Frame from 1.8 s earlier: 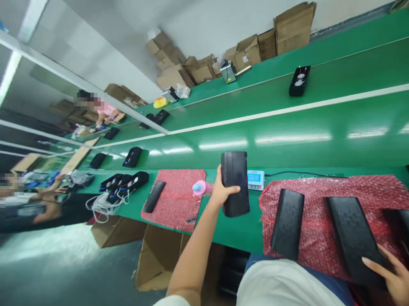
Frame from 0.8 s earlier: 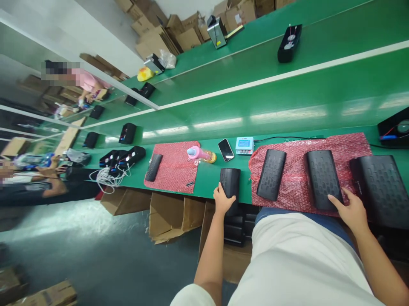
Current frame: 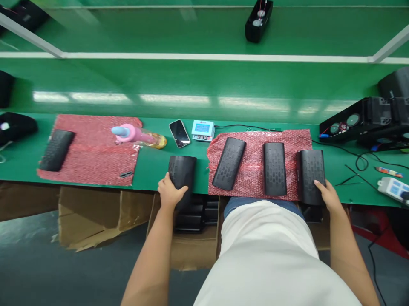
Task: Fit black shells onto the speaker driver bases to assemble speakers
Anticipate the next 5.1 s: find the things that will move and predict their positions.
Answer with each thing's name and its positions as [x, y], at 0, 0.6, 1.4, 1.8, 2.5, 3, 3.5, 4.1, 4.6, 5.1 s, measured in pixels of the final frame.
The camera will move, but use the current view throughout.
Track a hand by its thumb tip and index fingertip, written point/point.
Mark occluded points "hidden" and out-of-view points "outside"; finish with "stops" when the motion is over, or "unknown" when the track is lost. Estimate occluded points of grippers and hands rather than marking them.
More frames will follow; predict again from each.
assembled black speaker: [311, 176] [314, 175] [311, 174] [309, 174] [298, 172] [297, 172] [298, 171] [301, 175] stops
right hand: [315, 180]/[316, 178] [320, 185]/[325, 177] [313, 208]/[305, 209] [308, 183]/[317, 172] [290, 182]/[304, 169] [290, 182]/[306, 173] [292, 182]/[303, 177] [296, 187]/[311, 178] [299, 187]/[311, 181] [300, 188]/[311, 182]

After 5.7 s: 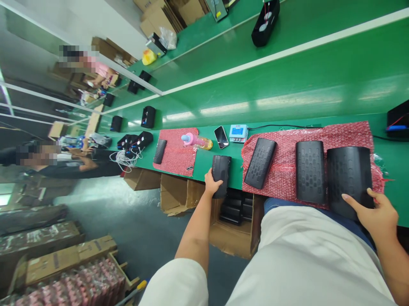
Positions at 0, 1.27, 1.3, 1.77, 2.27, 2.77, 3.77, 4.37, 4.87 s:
assembled black speaker: [350, 180] [346, 178] [346, 178] [345, 177] [342, 175] [341, 175] [345, 177] [372, 159] [316, 80]
right hand: [345, 195]/[366, 190] [341, 194]/[363, 188] [341, 194]/[363, 188] [338, 191]/[359, 187] [335, 190]/[354, 186] [333, 190]/[355, 181] [332, 188]/[359, 174] [383, 159]/[379, 151] [313, 76]/[321, 66]

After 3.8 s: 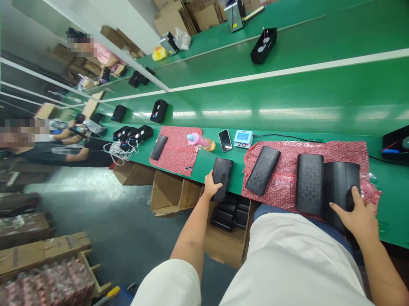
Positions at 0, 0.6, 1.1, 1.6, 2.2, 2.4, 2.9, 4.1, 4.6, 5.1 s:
black speaker shell: [263, 170] [263, 170] [263, 170] [263, 170] [255, 167] [253, 167] [263, 177] [273, 182] stops
black speaker shell: [310, 184] [310, 184] [310, 184] [310, 184] [297, 182] [291, 181] [292, 182] [296, 184] stops
assembled black speaker: [342, 192] [364, 153] [286, 45] [328, 91] stops
left hand: [220, 184]/[214, 169] [223, 182]/[213, 170] [226, 183]/[216, 172] [228, 179]/[217, 172] [261, 171]/[247, 153] [260, 170]/[248, 153] [270, 177]/[254, 164] [272, 175]/[264, 165] stops
right hand: [331, 202]/[356, 190] [380, 178]/[376, 171] [319, 96]/[326, 89] [328, 127]/[333, 125] [295, 189]/[304, 178] [283, 187]/[299, 178] [282, 186]/[299, 180] [296, 181]/[302, 171] stops

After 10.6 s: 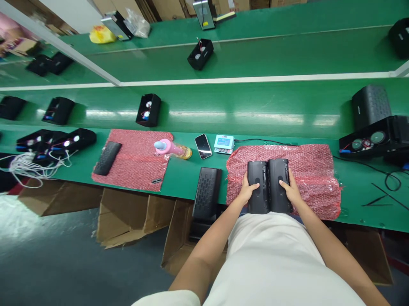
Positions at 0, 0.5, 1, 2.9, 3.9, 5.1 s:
black speaker shell: [206, 194] [206, 194] [206, 194] [202, 183] [284, 210] [272, 149]
black speaker shell: [258, 187] [258, 187] [264, 189] [270, 108] stops
black speaker shell: [280, 185] [279, 185] [288, 187] [320, 115] stops
right hand: [280, 181]/[288, 168] [279, 176]/[287, 168] [280, 187]/[297, 170] [280, 179]/[278, 175] [284, 211]/[291, 179] [273, 152]/[283, 131]

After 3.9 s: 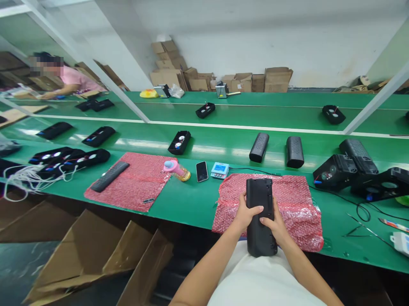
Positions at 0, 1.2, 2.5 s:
black speaker shell: [261, 216] [256, 171] [259, 180]
left hand: [262, 208]/[249, 190] [258, 168]/[246, 157] [258, 177]/[250, 158]
right hand: [261, 218]/[269, 194] [257, 174]/[266, 160] [259, 185]/[270, 163]

